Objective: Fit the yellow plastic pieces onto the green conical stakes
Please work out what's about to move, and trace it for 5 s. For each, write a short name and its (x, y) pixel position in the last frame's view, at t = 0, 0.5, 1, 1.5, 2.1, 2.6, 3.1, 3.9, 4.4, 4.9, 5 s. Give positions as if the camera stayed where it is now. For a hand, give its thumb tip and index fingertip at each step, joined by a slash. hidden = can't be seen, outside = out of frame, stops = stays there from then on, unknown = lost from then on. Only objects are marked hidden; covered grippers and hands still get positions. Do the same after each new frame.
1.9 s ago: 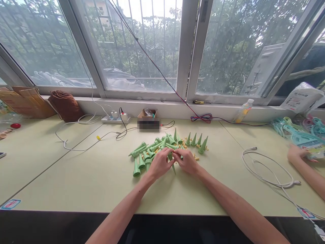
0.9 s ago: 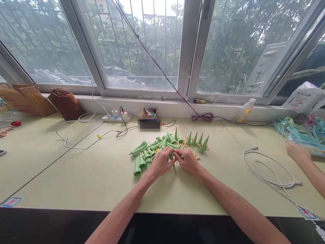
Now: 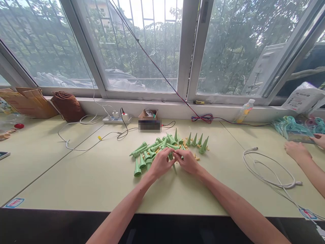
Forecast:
left hand: (175, 158)/(177, 154) (175, 158)/(177, 155) (174, 160)/(176, 158) (176, 159)/(178, 153) (176, 155)/(174, 149) stops
right hand: (175, 154)/(175, 159) (175, 154)/(175, 159) (174, 156)/(176, 162) (175, 153)/(175, 158) (176, 152)/(175, 155) (176, 152)/(175, 153) (176, 151)/(175, 153) (176, 151)/(175, 152) (177, 150)/(177, 156) stops

